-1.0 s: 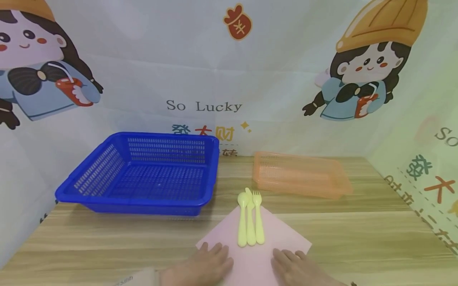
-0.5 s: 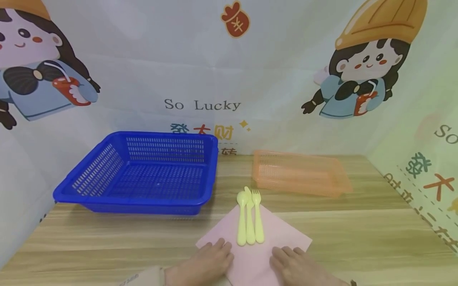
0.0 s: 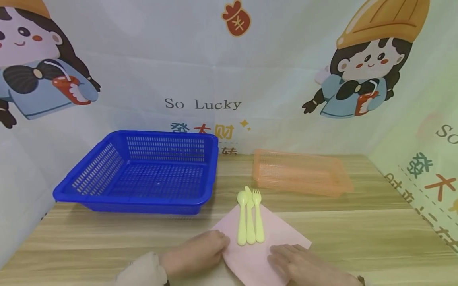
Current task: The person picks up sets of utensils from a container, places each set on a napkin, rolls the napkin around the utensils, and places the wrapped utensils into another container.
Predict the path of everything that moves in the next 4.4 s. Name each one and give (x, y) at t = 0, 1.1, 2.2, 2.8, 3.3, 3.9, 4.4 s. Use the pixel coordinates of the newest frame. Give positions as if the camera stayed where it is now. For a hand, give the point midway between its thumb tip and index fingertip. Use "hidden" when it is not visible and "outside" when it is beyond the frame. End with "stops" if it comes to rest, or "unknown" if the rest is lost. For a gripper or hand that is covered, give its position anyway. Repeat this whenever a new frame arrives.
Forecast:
pink napkin: (258, 245) (253, 227) (253, 228) (249, 228) (250, 225) stops
left hand: (217, 243) (210, 230) (199, 236) (205, 230) (248, 244) unknown
right hand: (263, 265) (275, 223) (277, 227) (272, 219) (271, 221) (272, 220) (263, 220)

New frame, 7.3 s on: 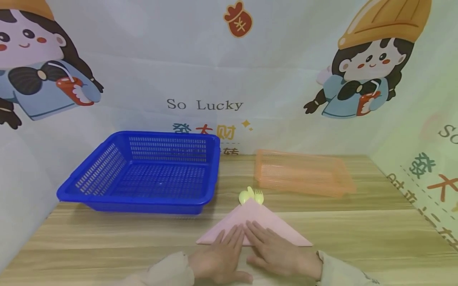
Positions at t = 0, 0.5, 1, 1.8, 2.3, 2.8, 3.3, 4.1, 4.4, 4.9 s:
left hand: (243, 246) (227, 252) (211, 245) (245, 250) unknown
right hand: (239, 235) (238, 239) (237, 239) (245, 244) (263, 249) (271, 245) (270, 230) (277, 229) (278, 224) (270, 214)

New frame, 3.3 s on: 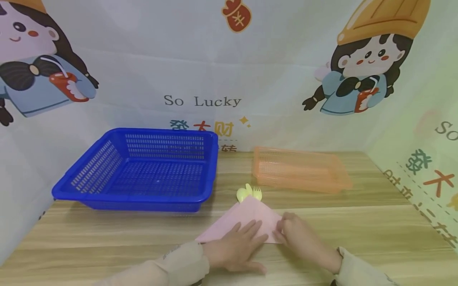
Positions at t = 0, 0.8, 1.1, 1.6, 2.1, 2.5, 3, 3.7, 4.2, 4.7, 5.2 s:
pink napkin: (251, 220) (252, 219) (252, 218) (250, 218) (247, 216) (251, 216) (250, 217) (247, 216) (247, 217) (243, 219) (241, 219)
left hand: (259, 243) (260, 244) (260, 243) (260, 243) (260, 237) (260, 240) (260, 243) (260, 237) (253, 236) (220, 229) (214, 224)
right hand: (268, 227) (275, 226) (276, 221) (268, 212) (255, 207) (261, 225) (260, 224) (257, 229) (255, 228) (250, 229) (245, 231)

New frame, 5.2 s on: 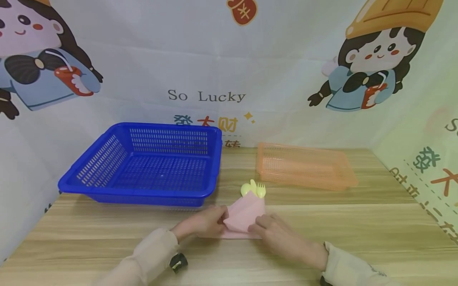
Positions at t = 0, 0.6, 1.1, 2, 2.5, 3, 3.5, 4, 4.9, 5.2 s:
left hand: (218, 219) (228, 217) (237, 219) (233, 226) (230, 231) (243, 238) (246, 245) (246, 245) unknown
right hand: (248, 227) (248, 228) (251, 227) (249, 232) (251, 234) (251, 234) (263, 242) (257, 233) stops

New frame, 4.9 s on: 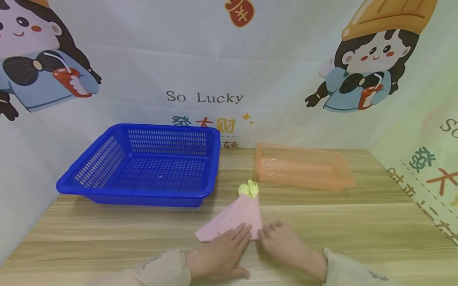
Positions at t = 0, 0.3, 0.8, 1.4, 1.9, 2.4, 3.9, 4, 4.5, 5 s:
right hand: (259, 232) (259, 232) (258, 237) (261, 235) (259, 237) (260, 241) (239, 242) (240, 241) (237, 239) (235, 238)

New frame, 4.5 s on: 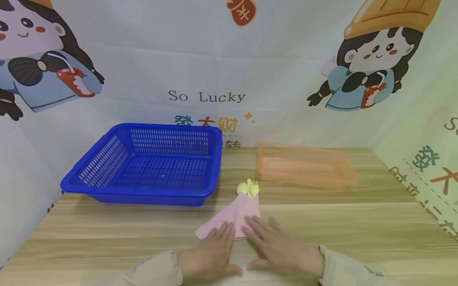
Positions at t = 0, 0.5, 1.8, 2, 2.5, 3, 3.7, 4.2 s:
pink napkin: (238, 216) (238, 216) (242, 212) (243, 212) (244, 212) (244, 211) (246, 211) (247, 216)
left hand: (234, 242) (233, 240) (228, 223) (233, 223) (230, 225) (232, 226) (240, 226) (240, 206)

